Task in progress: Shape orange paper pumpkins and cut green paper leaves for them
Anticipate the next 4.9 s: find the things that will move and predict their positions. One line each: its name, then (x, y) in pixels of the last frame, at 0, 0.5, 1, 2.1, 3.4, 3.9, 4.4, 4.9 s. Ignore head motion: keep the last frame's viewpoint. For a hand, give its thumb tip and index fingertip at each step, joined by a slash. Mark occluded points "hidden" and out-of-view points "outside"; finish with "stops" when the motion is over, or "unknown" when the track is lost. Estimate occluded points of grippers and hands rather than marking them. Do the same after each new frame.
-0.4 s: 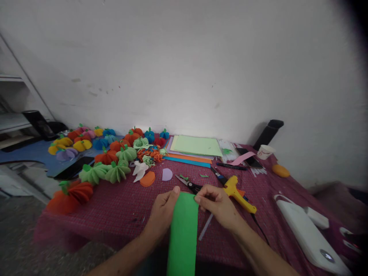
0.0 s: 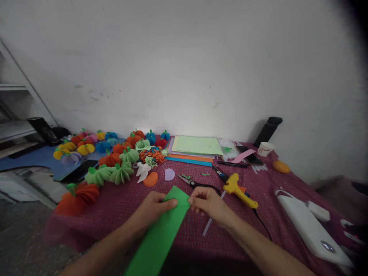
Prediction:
folded green paper sheet: (160, 234) (135, 233) (136, 232) (140, 235) (151, 206) (153, 200) stops
left hand: (180, 202)/(177, 213) (156, 194)/(163, 185) (184, 241)/(181, 210) (166, 238)/(172, 220) (166, 226)/(172, 214) (193, 237)/(181, 210) (178, 237)/(166, 211) (136, 228)/(127, 208)
right hand: (187, 200)/(192, 203) (181, 209)/(181, 212) (183, 210)/(184, 214) (185, 210)/(185, 216) (189, 208)/(190, 211) (187, 209)/(189, 214) stops

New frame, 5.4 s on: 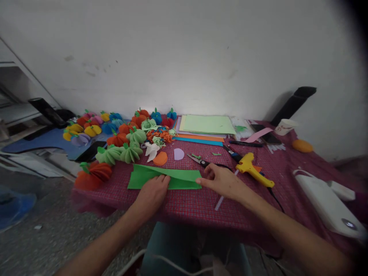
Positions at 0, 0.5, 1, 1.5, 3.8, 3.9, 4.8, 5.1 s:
folded green paper sheet: (165, 178) (166, 171) (165, 173) (166, 170) stops
left hand: (167, 184)/(170, 183) (171, 183)/(180, 177) (171, 184)/(180, 177) (179, 181)/(183, 178) (181, 183)/(190, 174) stops
right hand: (198, 180)/(205, 177) (191, 161)/(190, 157) (182, 162)/(180, 163) (191, 157)/(187, 149) unknown

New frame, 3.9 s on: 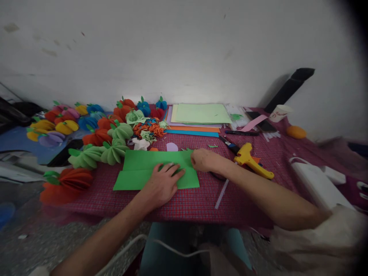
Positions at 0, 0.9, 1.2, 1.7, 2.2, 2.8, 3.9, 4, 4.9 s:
left hand: (177, 183)/(186, 172) (178, 183)/(186, 172) (177, 183)/(186, 172) (178, 183)/(187, 172) (190, 192)/(194, 173) (162, 214)/(164, 178) (160, 181)/(169, 171) (178, 187)/(185, 174) (189, 195)/(195, 178)

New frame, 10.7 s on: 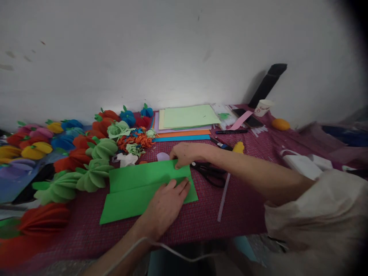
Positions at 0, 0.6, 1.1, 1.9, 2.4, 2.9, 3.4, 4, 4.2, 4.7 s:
folded green paper sheet: (149, 189) (149, 194) (150, 191) (151, 193) (151, 194) (150, 191) (150, 189) (149, 194) (149, 196) (148, 198)
left hand: (179, 195)/(190, 185) (178, 195)/(191, 185) (178, 194)/(185, 187) (173, 198)/(183, 188) (173, 197)/(183, 188) (173, 196)/(184, 189) (176, 197)/(189, 187) (177, 196)/(189, 188) (177, 196)/(189, 188) (177, 204)/(186, 193)
right hand: (178, 168)/(175, 165) (188, 175)/(186, 175) (186, 174)/(181, 172) (185, 174)/(186, 178) (185, 174)/(185, 177) (192, 173)/(191, 171) (193, 172)/(188, 169) (195, 174)/(191, 175) (194, 175)/(190, 176) (198, 178)/(194, 185)

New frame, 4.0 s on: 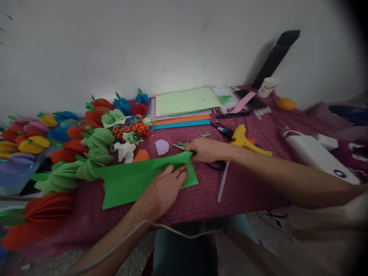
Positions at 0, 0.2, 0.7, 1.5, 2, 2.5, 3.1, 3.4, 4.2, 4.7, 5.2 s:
left hand: (177, 181)/(189, 173) (176, 181)/(189, 173) (177, 188)/(186, 178) (179, 192)/(188, 182) (179, 195)/(194, 183) (179, 194)/(197, 184) (171, 188)/(181, 168) (172, 190)/(181, 166) (159, 194)/(183, 183) (159, 194)/(180, 182) (159, 193)/(173, 180)
right hand: (194, 159)/(191, 160) (194, 160)/(189, 161) (198, 163)/(193, 169) (199, 166)/(198, 171) (196, 174)/(197, 172) (199, 181)/(197, 172) (197, 181)/(199, 172) (197, 181)/(198, 173) (192, 175)/(195, 170) (192, 179)/(191, 171) (193, 182)/(184, 173)

